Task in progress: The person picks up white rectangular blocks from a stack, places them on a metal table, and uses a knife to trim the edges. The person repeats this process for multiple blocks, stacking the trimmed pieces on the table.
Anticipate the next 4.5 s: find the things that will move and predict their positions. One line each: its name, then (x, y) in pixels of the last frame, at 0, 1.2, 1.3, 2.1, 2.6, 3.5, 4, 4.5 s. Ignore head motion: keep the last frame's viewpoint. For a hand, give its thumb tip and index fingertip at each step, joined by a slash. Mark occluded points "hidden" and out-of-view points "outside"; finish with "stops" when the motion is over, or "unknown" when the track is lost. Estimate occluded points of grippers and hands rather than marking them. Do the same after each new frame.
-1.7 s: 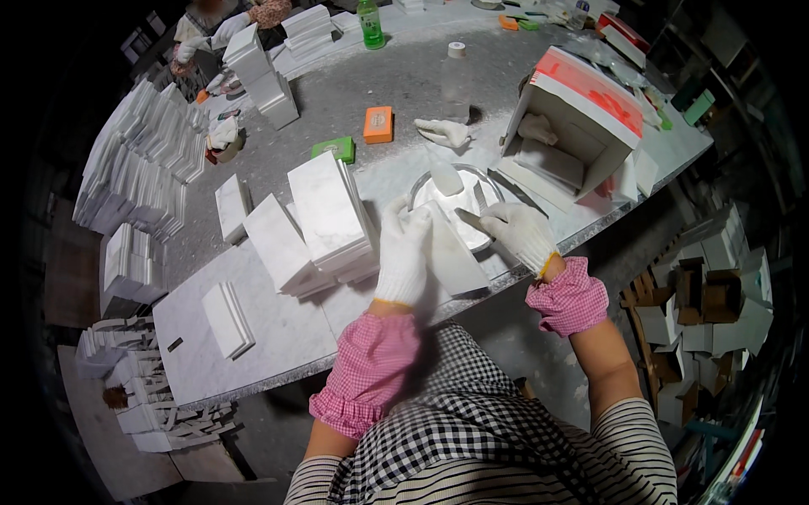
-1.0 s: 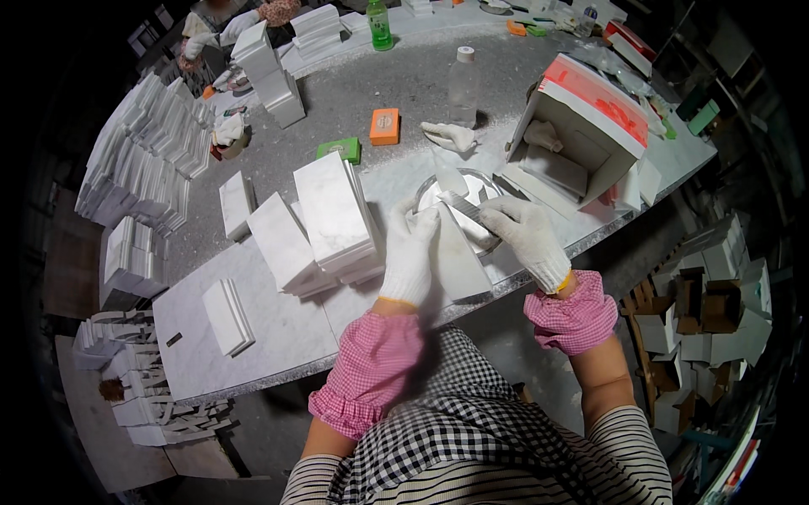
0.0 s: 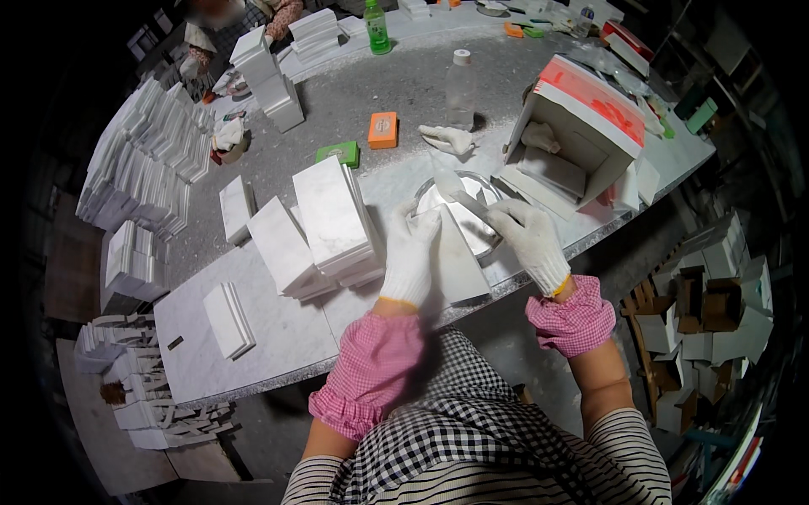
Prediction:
white rectangular marble tile: (456, 260) (443, 263) stops
short metal blade: (471, 206) (487, 240) stops
small translucent squeeze bottle: (449, 184) (449, 184) (449, 184) (464, 185) (484, 217) (481, 218) (477, 194) (445, 178)
right hand: (494, 215)/(489, 216) (491, 227)/(495, 223) (482, 211)/(486, 200) (470, 194)/(474, 192) (496, 208)/(490, 214) (494, 209)/(490, 215) (489, 196)/(486, 195) (448, 178)/(458, 181)

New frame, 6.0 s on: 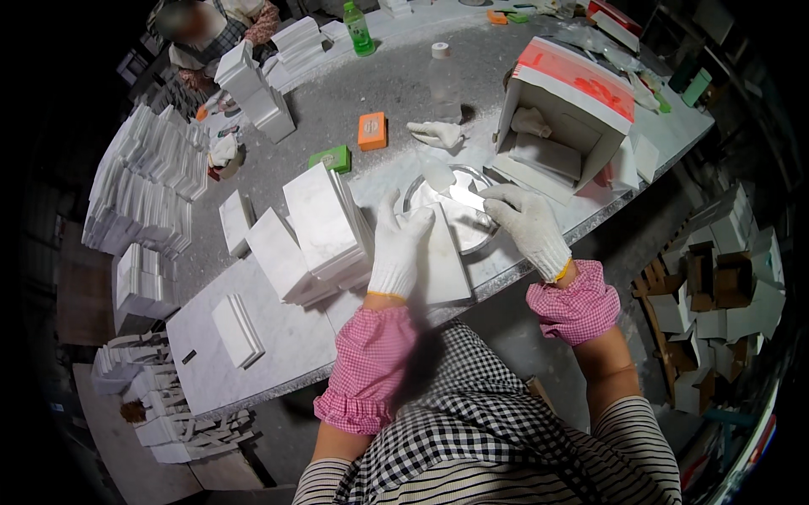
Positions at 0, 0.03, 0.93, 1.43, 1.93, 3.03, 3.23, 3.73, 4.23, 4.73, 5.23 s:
white rectangular marble tile: (442, 259) (443, 259) (388, 195) (420, 270) (400, 309) (415, 295) stops
flat steel knife blade: hidden hidden hidden hidden (454, 271) (438, 274) (431, 269) (432, 272) (443, 288) (448, 291) (437, 281)
left hand: (427, 213)/(397, 193) (427, 213)/(398, 193) (441, 194)/(419, 144) (440, 225)/(420, 183) (415, 295)/(414, 271) (423, 321)/(394, 268) stops
right hand: (489, 206)/(485, 199) (491, 206)/(486, 198) (495, 230)/(495, 220) (500, 244)/(502, 224) (470, 281)/(478, 281) (450, 284)/(454, 279) (438, 275)/(437, 267) (439, 273)/(436, 272) (448, 289)/(446, 284) (464, 295)/(460, 294) (448, 286)/(443, 283)

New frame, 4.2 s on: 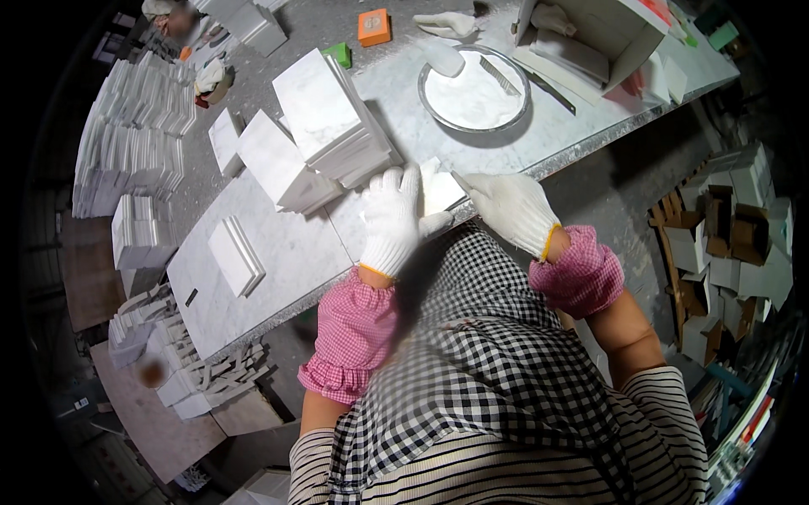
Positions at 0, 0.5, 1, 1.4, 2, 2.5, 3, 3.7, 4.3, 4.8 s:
flat steel knife blade: (463, 183) (469, 186) (456, 175) (470, 193) (464, 186) (466, 191) (463, 191) (466, 183) (537, 201) (507, 191)
left hand: (446, 219)/(412, 166) (442, 218)/(411, 166) (441, 217)/(410, 166) (444, 220)/(411, 167) (457, 215)/(444, 158) (456, 217)/(456, 172) (453, 215)/(453, 172) (446, 224)/(433, 161) (454, 211)/(413, 162) (463, 251)/(451, 193)
right hand: (469, 184)/(465, 180) (488, 190)/(483, 191) (469, 180)/(463, 179) (487, 206)/(474, 187) (485, 202)/(485, 200) (481, 205)/(483, 205) (477, 205)/(479, 206) (486, 194)/(490, 199) (547, 218)/(542, 227) (514, 213)/(510, 197)

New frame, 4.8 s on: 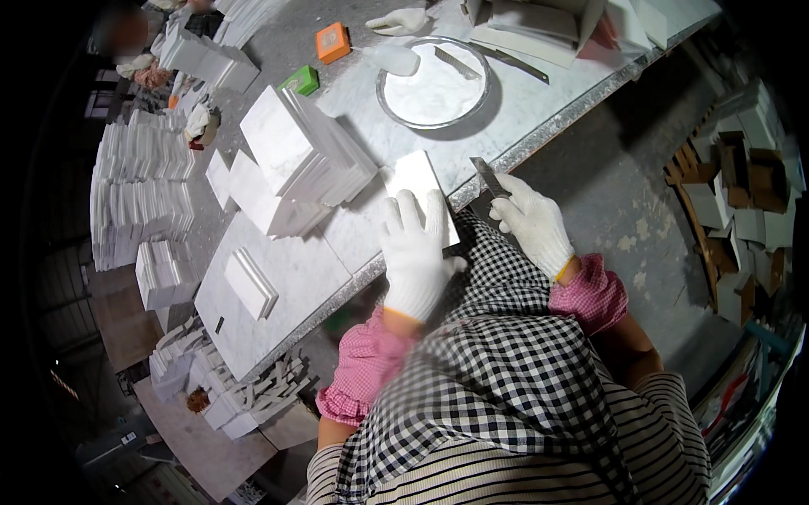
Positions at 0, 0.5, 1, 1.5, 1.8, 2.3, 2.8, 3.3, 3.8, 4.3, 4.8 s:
white rectangular marble tile: (420, 196) (404, 202) (421, 216) (417, 214) (436, 196) (443, 173) (446, 166) stops
flat steel knife blade: (489, 178) (484, 180) (482, 177) (489, 175) (499, 161) (487, 162) (470, 164) (458, 140) (474, 143) (490, 148) (480, 146)
left hand: (457, 247)/(431, 192) (408, 240)/(402, 205) (418, 252)/(410, 222) (414, 249)/(404, 221) (407, 192)/(414, 187) (419, 159)/(395, 150) (430, 152)/(408, 135) (451, 158)/(422, 139) (451, 158)/(419, 137) (451, 157)/(418, 136) (453, 157)/(436, 132)
right hand: (499, 200)/(496, 183) (497, 201)/(495, 197) (497, 199)/(495, 195) (504, 196)/(501, 193) (515, 183)/(511, 180) (502, 183)/(502, 173) (484, 183)/(479, 159) (473, 137)/(478, 138) (484, 142)/(493, 143) (509, 147)/(510, 147) (508, 143)/(503, 144)

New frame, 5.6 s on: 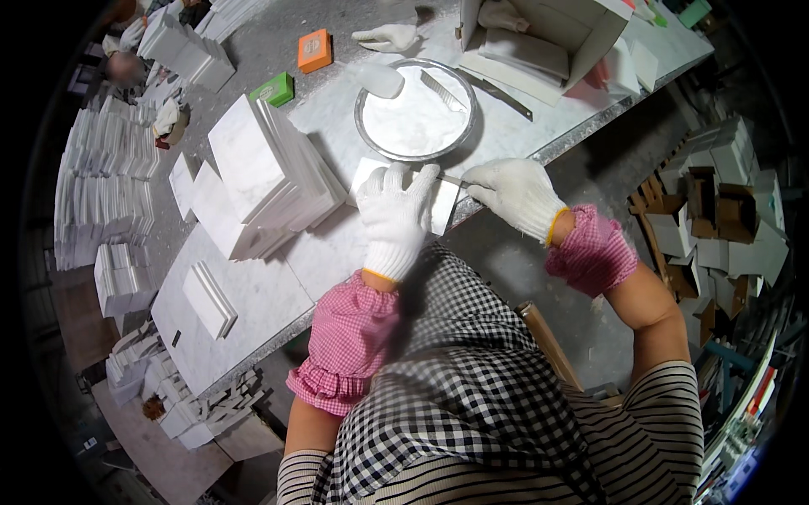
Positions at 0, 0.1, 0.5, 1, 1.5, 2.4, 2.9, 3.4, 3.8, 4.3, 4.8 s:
flat steel knife blade: (454, 181) (453, 180) (449, 179) (449, 180) (447, 178) (472, 182) (431, 172) (451, 188) (428, 173) (425, 174) (441, 182)
left hand: (425, 191)/(432, 167) (424, 192)/(432, 168) (424, 191)/(428, 167) (426, 190)/(428, 169) (426, 187)/(427, 167) (424, 188)/(418, 161) (407, 190)/(404, 155) (406, 195)/(399, 155) (405, 193)/(400, 156) (408, 190)/(402, 159) (409, 189)/(403, 160)
right hand: (474, 187)/(470, 182) (473, 188)/(470, 182) (473, 182)/(464, 180) (473, 187)/(465, 183) (471, 183)/(475, 184) (501, 185)/(504, 185) (454, 173)/(445, 164) (476, 182)/(457, 174) (454, 174)/(439, 166) (453, 175)/(434, 165) (469, 179)/(449, 169)

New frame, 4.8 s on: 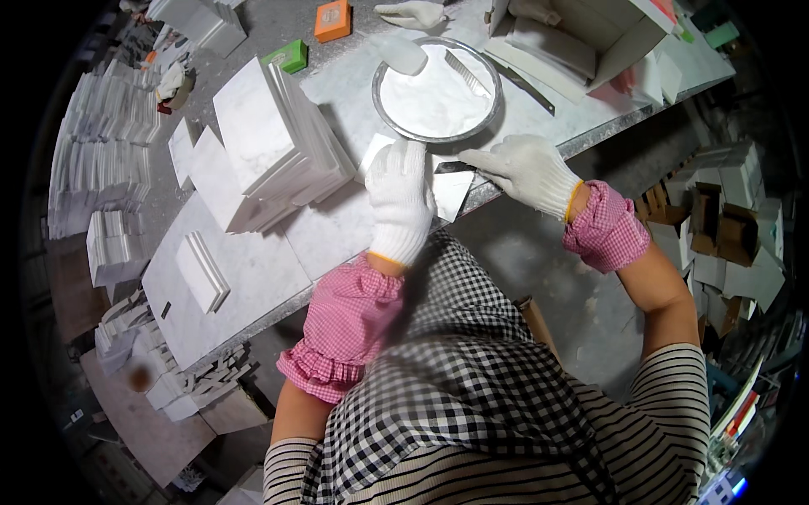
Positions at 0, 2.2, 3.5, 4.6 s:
flat steel knife blade: (455, 167) (467, 183) (445, 201) (489, 179)
right hand: (484, 167)/(464, 155) (473, 210)/(474, 181) (461, 219)/(460, 191) (491, 205)/(493, 173)

